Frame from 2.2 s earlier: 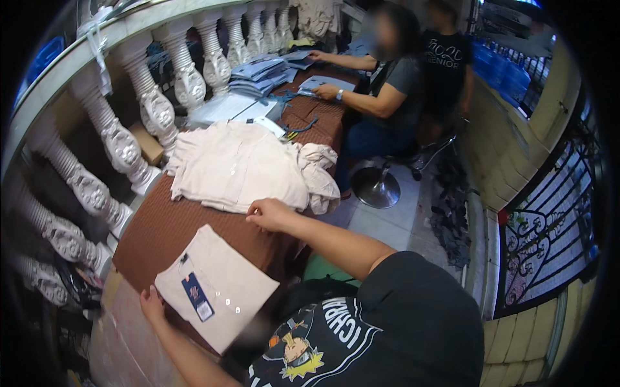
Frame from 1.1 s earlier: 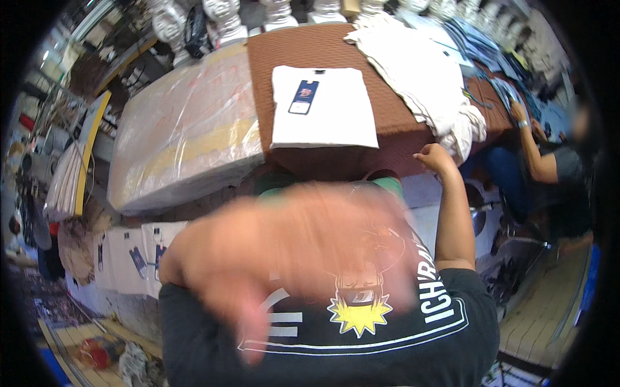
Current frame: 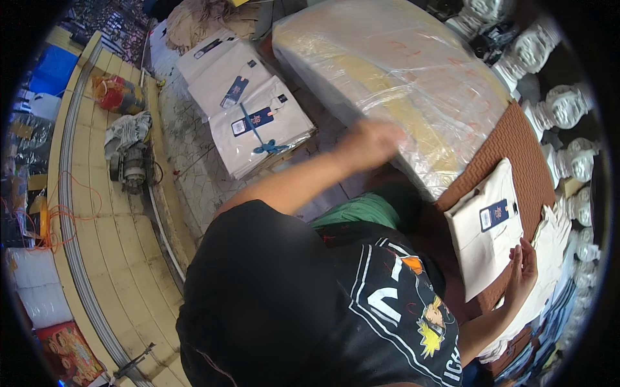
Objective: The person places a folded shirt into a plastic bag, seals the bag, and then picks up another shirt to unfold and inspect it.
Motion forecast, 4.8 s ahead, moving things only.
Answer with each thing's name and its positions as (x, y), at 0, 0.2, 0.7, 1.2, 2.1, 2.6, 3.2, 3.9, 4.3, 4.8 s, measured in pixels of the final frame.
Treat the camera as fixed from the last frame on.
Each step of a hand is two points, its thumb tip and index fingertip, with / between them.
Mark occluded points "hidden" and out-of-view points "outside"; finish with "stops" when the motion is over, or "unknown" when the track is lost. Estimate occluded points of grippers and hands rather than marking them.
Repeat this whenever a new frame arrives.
clear plastic bag: hidden hidden (197, 87) (572, 271) (488, 125) (483, 143) (456, 107) (411, 94) (425, 111) (425, 121)
left hand: (396, 152)/(397, 145) (239, 86)/(230, 85) (190, 99)/(184, 103) unknown
right hand: (518, 246)/(519, 238) (519, 232)/(519, 225) (509, 213)/(512, 207) (540, 212)/(513, 172) (508, 193)/(503, 187) (531, 186)/(524, 174) (545, 73)/(538, 65) (485, 141)/(484, 136) (493, 143)/(492, 137) (495, 146)/(494, 138)

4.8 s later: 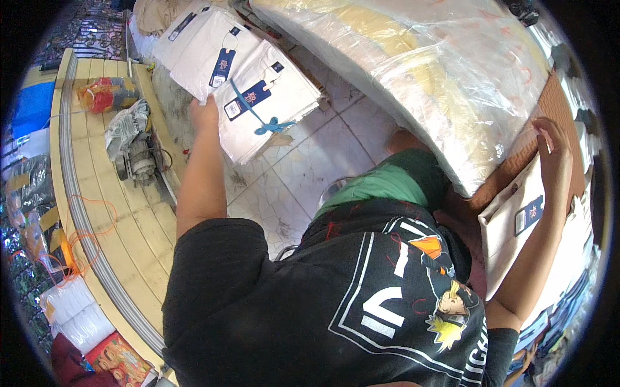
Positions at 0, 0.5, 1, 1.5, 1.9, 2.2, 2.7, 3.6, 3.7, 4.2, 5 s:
folded cream shirt with blue tag: (511, 222) (511, 222) (511, 222) (511, 222) (511, 222) (514, 216) (515, 209) (519, 192) (520, 190) (520, 187) (519, 184)
clear plastic bag: (460, 87) (460, 78) (453, 56) (482, 78) (475, 76) (471, 72) (467, 66) (474, 63) (476, 64) (493, 89) (507, 102)
left hand: (213, 94)/(200, 100) (215, 115)/(223, 120) (335, 38)/(327, 14) (490, 124)/(497, 110) (490, 118)/(483, 108) (494, 117)/(485, 108) (498, 110)/(484, 105) (516, 105)/(502, 93) (518, 110)/(505, 97) (512, 171)/(515, 126) (552, 142)/(534, 110)
right hand: (540, 132)/(539, 122) (537, 129)/(536, 120) (529, 117)/(527, 111) (542, 244)/(556, 234) (506, 274)/(494, 267) (498, 268)/(489, 256) (497, 254)/(487, 236) (496, 207)/(484, 186) (496, 200)/(483, 179) (492, 207)/(477, 193) (488, 199)/(475, 188)

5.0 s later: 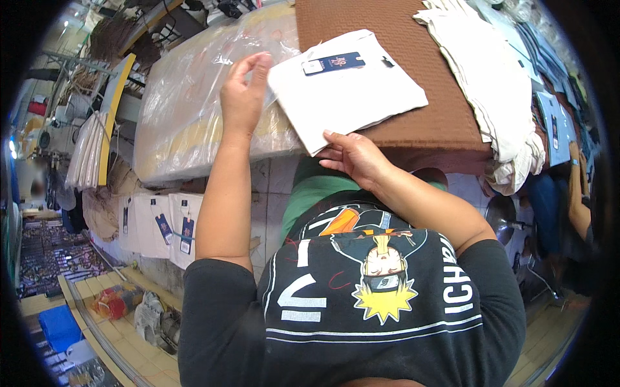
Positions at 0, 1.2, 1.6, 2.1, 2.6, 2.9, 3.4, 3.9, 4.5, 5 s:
folded cream shirt with blue tag: (346, 88) (340, 91) (344, 89) (333, 75) (328, 78) (327, 78) (317, 75) (311, 74) (315, 77) (294, 79)
clear plastic bag: (234, 92) (233, 97) (236, 93) (232, 87) (237, 92) (235, 96) (231, 95) (238, 86) (258, 80) (251, 73)
left hand: (267, 58)/(267, 57) (279, 101)/(272, 92) (273, 81)/(267, 80) (275, 86)/(266, 87) (273, 115)/(260, 106) (263, 109)/(258, 106) (254, 107)/(250, 108) (272, 114)/(266, 107) (298, 61)/(289, 49) (302, 62)/(297, 50)
right hand: (326, 132)/(316, 139) (305, 81)/(300, 64) (329, 131)/(321, 142) (295, 110)/(287, 117) (319, 138)/(304, 107) (293, 121)/(279, 103) (267, 95)/(265, 84) (343, 81)/(348, 68) (365, 75)/(363, 76) (335, 90)/(332, 89)

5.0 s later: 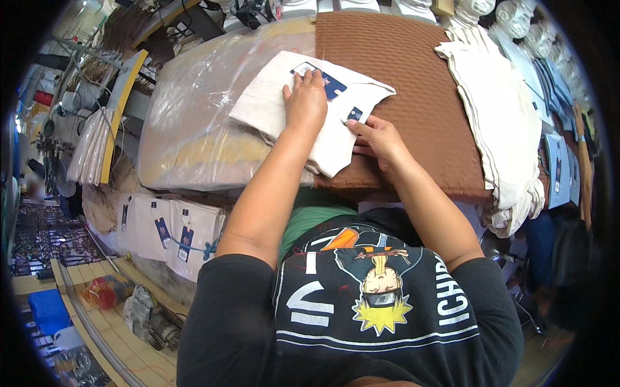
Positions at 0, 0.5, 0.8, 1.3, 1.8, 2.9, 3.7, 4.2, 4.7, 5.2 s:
folded cream shirt with blue tag: (310, 108) (304, 125) (286, 108) (278, 84) (376, 131) (398, 102) (397, 114) (397, 114) (396, 111) (392, 103)
clear plastic bag: (266, 92) (274, 103) (270, 92) (259, 76) (374, 141) (399, 125) (412, 140) (411, 144) (405, 134) (397, 126)
left hand: (319, 88)/(316, 73) (330, 115)/(333, 99) (324, 119)/(330, 99) (327, 123)/(337, 102) (425, 219)/(439, 201) (390, 129)/(396, 106) (394, 207)/(404, 200) (398, 195)/(412, 180) (410, 202)/(424, 184) (384, 142)/(394, 122)
right hand: (350, 123)/(347, 121) (345, 156)/(340, 158) (322, 138)/(315, 140) (318, 110)/(311, 110) (399, 154)/(388, 149) (390, 167)/(375, 157) (429, 216)/(432, 212) (437, 202)/(420, 202) (379, 177)/(388, 145) (367, 183)/(382, 152)

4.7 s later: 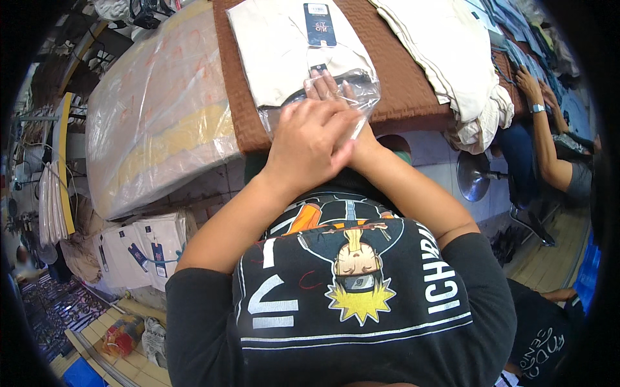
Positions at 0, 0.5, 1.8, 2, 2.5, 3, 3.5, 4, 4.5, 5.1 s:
folded cream shirt with blue tag: (298, 46) (299, 43) (294, 44) (294, 44) (287, 40) (295, 41) outside (297, 28) (300, 33) (300, 24)
clear plastic bag: (302, 60) (303, 60) (299, 60) (299, 60) (290, 54) (304, 51) (317, 13) (303, 49) (303, 45) (304, 39)
left hand: (347, 138)/(355, 111) (304, 86)/(311, 62) (348, 163)/(355, 120) (333, 166)/(338, 129) (255, 95)/(236, 81) (276, 110)/(284, 104) (254, 25)/(261, 21) (262, 90)/(251, 83) (237, 117)/(231, 87) (279, 106)/(268, 69)
right hand: (310, 123)/(307, 87) (300, 134)/(305, 96) (407, 262)/(365, 205) (441, 282)/(369, 234) (285, 77)/(291, 59) (272, 89)/(267, 59) outside (375, 72)/(373, 74) (393, 88)/(392, 66) (370, 99)/(371, 70)

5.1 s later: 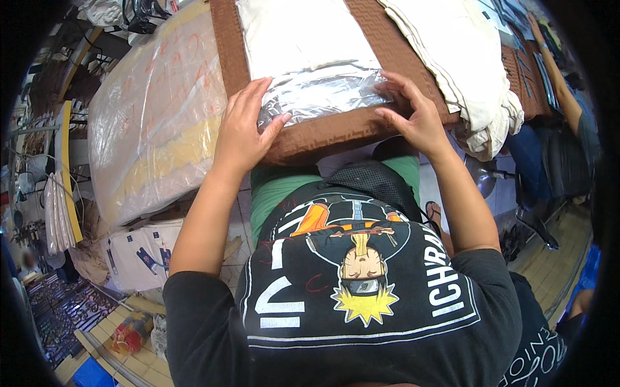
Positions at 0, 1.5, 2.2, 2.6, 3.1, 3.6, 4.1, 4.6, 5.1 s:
folded cream shirt with blue tag: (305, 29) (303, 35) (299, 34) (293, 34) (290, 42) (295, 39) (294, 33) (294, 36) (297, 38)
clear plastic bag: (309, 45) (308, 52) (306, 52) (300, 52) (296, 60) (300, 55) (297, 44) stops
left hand: (285, 118)/(272, 79) (310, 94)/(309, 87) (306, 156)/(301, 125) (308, 157)/(302, 126) (269, 142)/(263, 117) (255, 118)/(261, 89) (260, 117)/(266, 95) (256, 107)/(259, 98) (247, 75)/(252, 77)
right hand: (379, 110)/(381, 79) (323, 141)/(321, 100) (300, 144)/(303, 94) (292, 144)/(298, 93) (341, 147)/(344, 108) (385, 87)/(380, 57) (376, 96)/(365, 73) (374, 80)/(370, 76) (366, 46)/(365, 52)

